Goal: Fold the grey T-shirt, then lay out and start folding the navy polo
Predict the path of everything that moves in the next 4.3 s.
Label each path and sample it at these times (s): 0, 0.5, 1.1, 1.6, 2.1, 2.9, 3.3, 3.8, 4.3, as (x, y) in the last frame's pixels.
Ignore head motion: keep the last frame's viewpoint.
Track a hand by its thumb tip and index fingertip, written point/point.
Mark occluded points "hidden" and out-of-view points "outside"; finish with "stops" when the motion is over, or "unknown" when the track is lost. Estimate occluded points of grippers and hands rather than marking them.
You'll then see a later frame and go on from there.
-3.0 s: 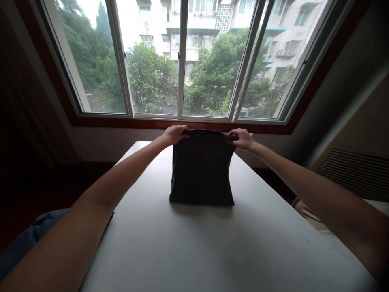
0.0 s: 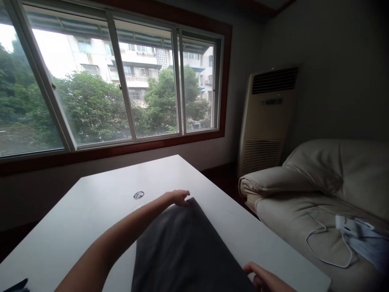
grey T-shirt: (182, 255) (198, 243) (246, 230) (242, 218) (234, 231) stops
left hand: (186, 205)/(190, 198) (195, 195)/(199, 194) (221, 178)/(225, 173) (209, 216)/(210, 206) outside/(157, 271) outside/(122, 266) outside/(122, 267) outside/(125, 282) outside/(125, 283)

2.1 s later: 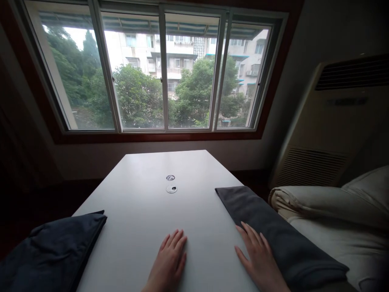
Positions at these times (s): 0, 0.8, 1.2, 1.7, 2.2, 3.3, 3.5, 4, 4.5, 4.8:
navy polo shirt: (55, 253) (55, 253) (55, 253) (55, 253) (55, 253) outside outside (148, 261) (151, 259) (154, 258)
left hand: (183, 255)/(189, 238) (162, 241)/(162, 226) (162, 242)/(163, 226) (160, 244)/(166, 236) (160, 245)/(166, 237) (67, 236)/(62, 240) (86, 223)/(84, 226) (157, 242)/(159, 241) (107, 238)/(111, 232) (111, 239)/(110, 232)
right hand: (239, 243)/(235, 227) (191, 234)/(191, 220) (191, 236)/(187, 227) (188, 243)/(183, 244) (191, 240)/(186, 242) (192, 242)/(187, 245) (191, 242)/(187, 246) (195, 241)/(191, 242) (197, 229)/(198, 223) (200, 228)/(198, 224)

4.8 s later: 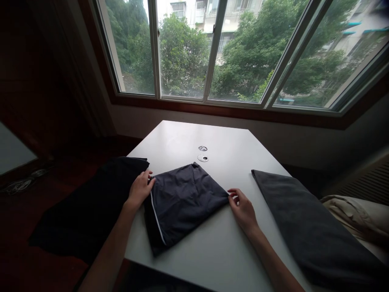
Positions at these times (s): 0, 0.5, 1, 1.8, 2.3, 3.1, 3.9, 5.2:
navy polo shirt: (184, 203) (193, 203) (194, 204) (203, 214) (204, 201) (200, 186) stops
left hand: (154, 178)/(153, 174) (160, 183)/(164, 176) (158, 186)/(166, 181) (188, 195)/(189, 192) (187, 192)/(191, 185) (185, 194)/(190, 186) (178, 195)/(187, 190) (188, 202)/(197, 202)
right hand: (230, 197)/(228, 193) (243, 193)/(240, 191) (238, 194)/(237, 193) (228, 184)/(225, 180) (225, 188)/(224, 181) (225, 189)/(224, 182) (225, 189)/(225, 183) (217, 190)/(213, 189)

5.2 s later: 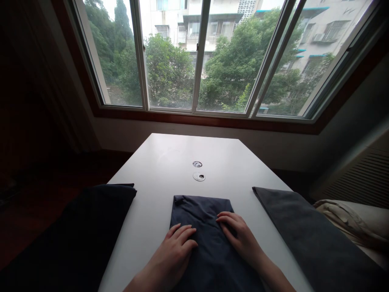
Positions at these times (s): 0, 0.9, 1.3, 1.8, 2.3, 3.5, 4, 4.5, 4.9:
navy polo shirt: (208, 247) (208, 247) (208, 247) (208, 247) (208, 247) (208, 247) (208, 250) (207, 253) (205, 237)
left hand: (188, 251)/(199, 249) (188, 253)/(200, 248) (188, 252)/(200, 250) (190, 263)/(201, 254) outside (176, 237)/(179, 246) (163, 258)/(169, 266) (152, 278)/(165, 279) (176, 188)/(175, 187)
right hand: (222, 225)/(217, 223) (222, 224)/(217, 223) (222, 224)/(217, 223) (222, 225)/(217, 224) (218, 271)/(213, 257) (220, 261)/(209, 247) unknown

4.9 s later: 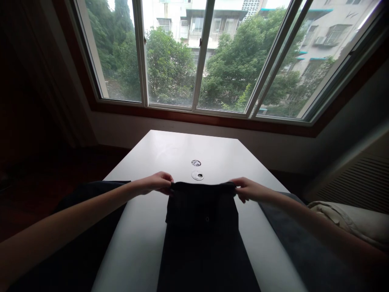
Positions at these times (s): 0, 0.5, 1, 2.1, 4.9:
navy polo shirt: (204, 239) (201, 205) (200, 200) (195, 202) (204, 231)
left hand: (175, 187)/(174, 186) (182, 154)/(181, 151) (188, 159)/(185, 148) (161, 161)/(165, 160) (113, 280)/outside
right hand: (227, 191)/(226, 194) (215, 157)/(214, 156) (210, 155)/(213, 150) (216, 162)/(213, 163) unknown

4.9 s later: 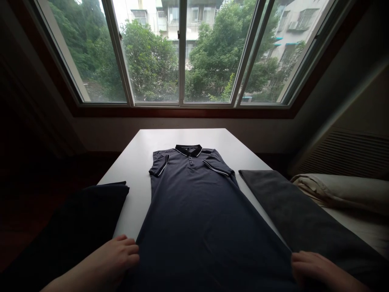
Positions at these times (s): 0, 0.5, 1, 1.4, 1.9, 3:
navy polo shirt: (201, 215) (201, 213) (198, 204) (197, 205) (196, 192) (195, 189)
left hand: (120, 270)/(131, 278) (143, 189)/(144, 188) (158, 165)/(155, 165) (157, 162)/(152, 162) (158, 154)/(154, 155) (156, 153)/(158, 152)

